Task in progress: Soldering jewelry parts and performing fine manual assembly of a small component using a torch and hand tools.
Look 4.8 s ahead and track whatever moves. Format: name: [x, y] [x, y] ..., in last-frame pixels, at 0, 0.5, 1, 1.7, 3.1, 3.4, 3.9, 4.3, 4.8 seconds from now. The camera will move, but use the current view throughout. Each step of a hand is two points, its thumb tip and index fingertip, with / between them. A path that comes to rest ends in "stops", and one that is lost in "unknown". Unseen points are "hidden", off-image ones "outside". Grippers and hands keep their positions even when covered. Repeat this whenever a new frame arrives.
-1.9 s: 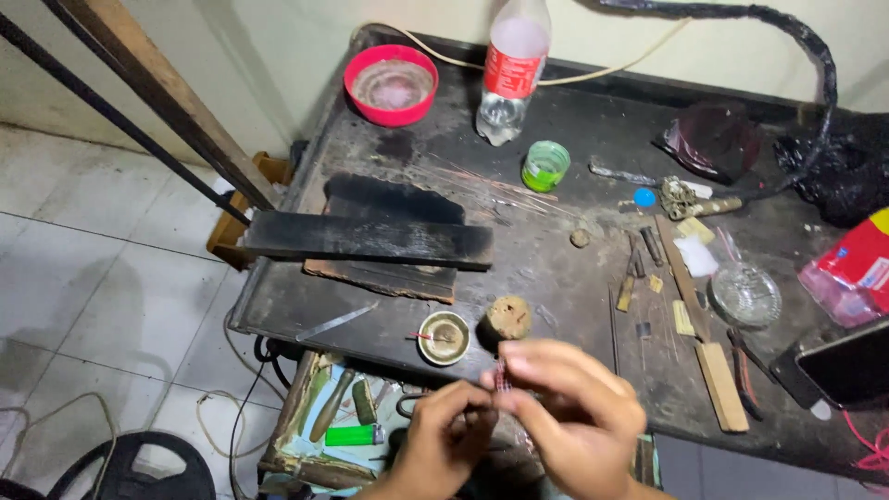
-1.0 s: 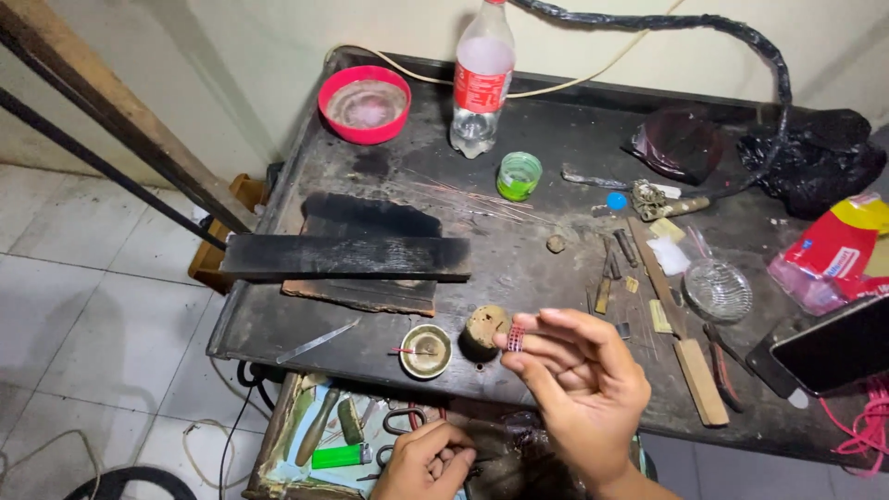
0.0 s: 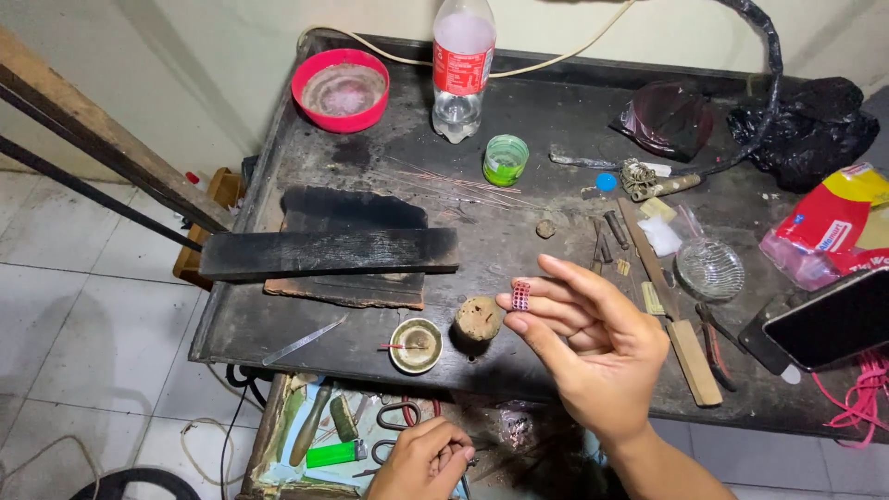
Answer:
small perforated copper ring: [521, 296] [554, 248] [544, 280] [542, 277] [537, 337] [535, 336] [530, 347] [530, 346] [536, 326]
left hand: [467, 454]/[466, 455] [468, 454]/[468, 457] [468, 453]/[467, 456] [468, 453]/[467, 458] [437, 436]/[437, 434] [424, 436]/[425, 424] [381, 437]/[388, 420] [376, 436]/[383, 418] [375, 441]/[378, 428]
right hand: [518, 324]/[546, 262] [554, 272]/[559, 240] [552, 287]/[551, 270] [548, 291]/[546, 279] [542, 363]/[576, 319] [540, 362]/[574, 319] [537, 366]/[570, 328] [536, 365]/[563, 321] [537, 337]/[548, 323]

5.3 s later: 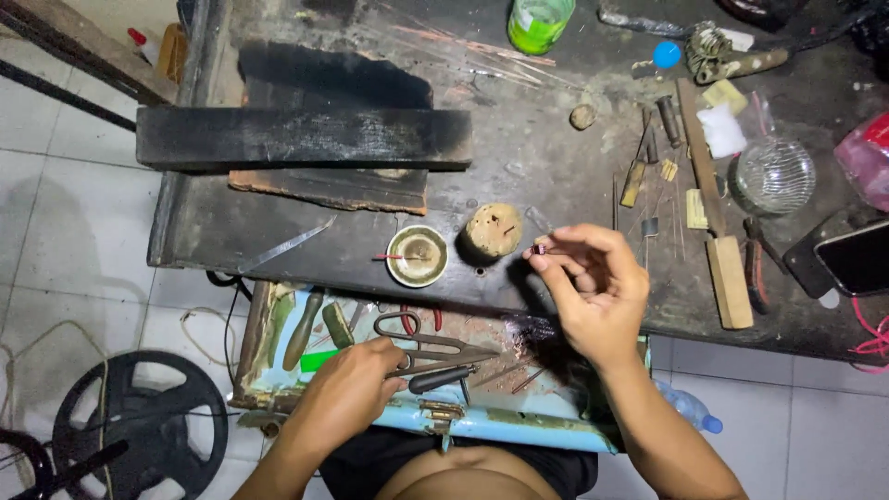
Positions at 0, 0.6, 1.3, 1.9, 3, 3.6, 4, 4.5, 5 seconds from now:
small perforated copper ring: [539, 249] [511, 241] stops
flat metal hand file: [442, 364] [447, 311] [487, 278] [491, 272] [495, 257] [502, 240] [499, 246] [495, 265] [496, 256]
left hand: [397, 384]/[394, 376] [413, 384]/[431, 341] [473, 335]/[487, 288] [477, 329]/[492, 289] [486, 305]/[501, 265] [492, 292]/[506, 252] [489, 294]/[502, 256] [483, 307]/[498, 268] [485, 307]/[502, 270]
right hand: [536, 262]/[552, 237] [516, 254]/[521, 247] stops

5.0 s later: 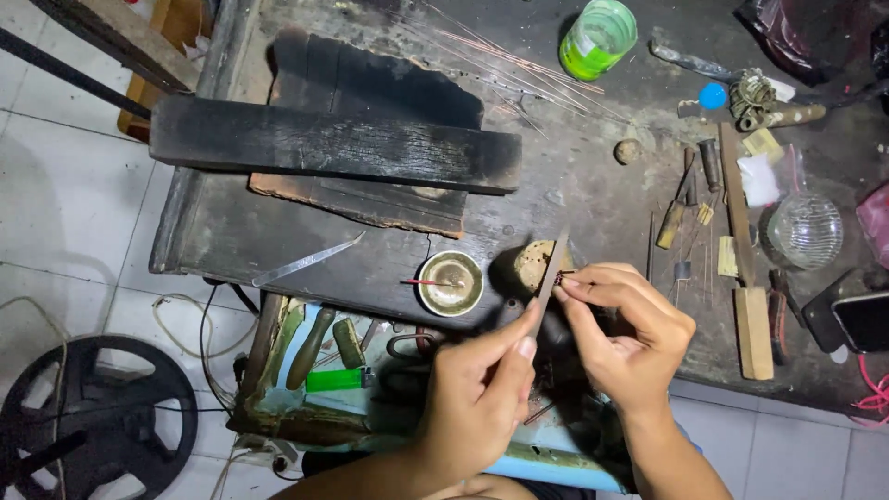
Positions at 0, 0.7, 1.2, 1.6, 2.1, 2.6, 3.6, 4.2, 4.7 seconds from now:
small perforated copper ring: [561, 278] [561, 278] [560, 279] [558, 279] [563, 276] [559, 279] [605, 360] [601, 361] [643, 374]
flat metal hand file: [542, 297] [544, 280] [547, 266] [548, 260] [547, 269] [540, 258] [547, 257] [542, 258] [453, 385]
left hand: [531, 354]/[547, 313] [535, 329]/[551, 288] [537, 320]/[551, 280] [541, 308]/[554, 268] [536, 323]/[553, 283] [538, 305]/[544, 255] [598, 379]/[608, 359] [592, 391]/[590, 344] [417, 424]/[430, 398]
right hand: [564, 299]/[571, 293] [564, 296]/[570, 294] [563, 298]/[569, 295] [563, 299]/[568, 296] [566, 299]/[571, 295] [563, 300]/[572, 298] [596, 373]/[614, 368] [610, 372]/[617, 366] [649, 386]/[660, 377]

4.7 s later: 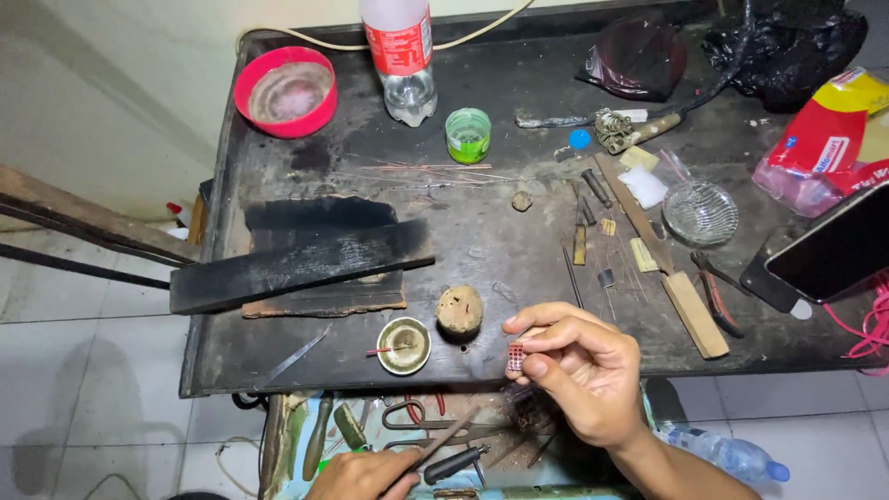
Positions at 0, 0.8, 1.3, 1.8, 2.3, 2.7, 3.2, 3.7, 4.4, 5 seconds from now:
small perforated copper ring: [515, 357] [484, 429] [422, 305] [396, 314] [423, 353] [434, 349] [435, 344] [440, 345] stops
flat metal hand file: [442, 439] [431, 419] [431, 419] [431, 419] hidden hidden hidden hidden hidden hidden
small copper cluster ornament: [533, 316] [533, 316] [535, 319] [534, 327] [451, 345] [449, 342] [452, 339] stops
left hand: [412, 481]/[418, 454] [483, 449]/[479, 434] [424, 322]/[416, 297] [409, 310]/[405, 300] [428, 356]/[418, 342] [435, 354]/[427, 340] [435, 349]/[431, 335] stops
right hand: [525, 365]/[526, 355] [495, 441]/[494, 438] [540, 316]/[536, 304] [539, 317]/[534, 313] [464, 346]/[461, 344] [458, 345]/[460, 342] [458, 344]/[460, 337] [460, 344]/[463, 339] [459, 341]/[464, 336] [463, 335]/[467, 327]

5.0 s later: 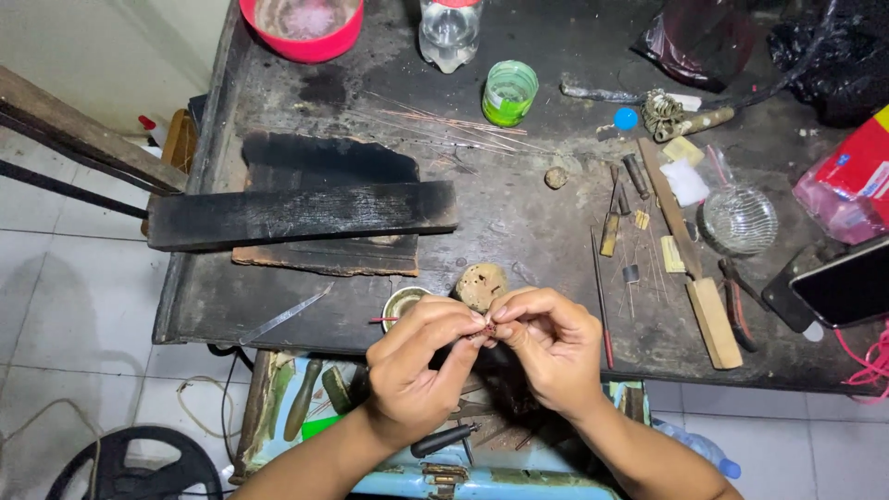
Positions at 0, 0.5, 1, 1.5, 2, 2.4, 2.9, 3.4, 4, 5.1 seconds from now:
right hand: [497, 328]/[504, 320] [497, 332]/[503, 324] [498, 334]/[503, 329] [493, 336]/[499, 333] [494, 336]/[500, 333] [496, 336]/[502, 331] [497, 336]/[504, 333] [495, 339]/[503, 335] [498, 338]/[500, 332] [502, 352]/[514, 346]

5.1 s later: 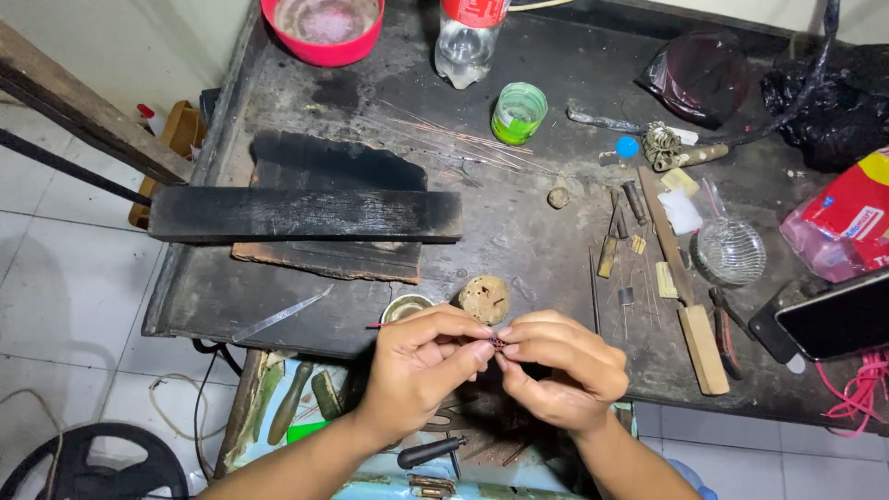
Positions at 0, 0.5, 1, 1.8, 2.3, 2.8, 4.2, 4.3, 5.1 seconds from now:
small perforated copper ring: [497, 343] [497, 341] [496, 347] [499, 351] [488, 335] [483, 331] [484, 341] [482, 344] [502, 362]
left hand: [479, 356]/[484, 338] [479, 353]/[483, 340] [485, 358]/[490, 340] [483, 356]/[494, 348] [477, 345]/[486, 325] [474, 340]/[483, 319] [468, 351]/[475, 334] [470, 355]/[474, 331] [477, 362]/[480, 321]
right hand: [500, 358]/[513, 352] [498, 360]/[510, 349] [497, 358]/[534, 342] [499, 368]/[509, 349] [491, 347]/[508, 326] [489, 341]/[502, 319] [488, 357]/[496, 349] [488, 361]/[498, 351] [493, 372]/[522, 344]

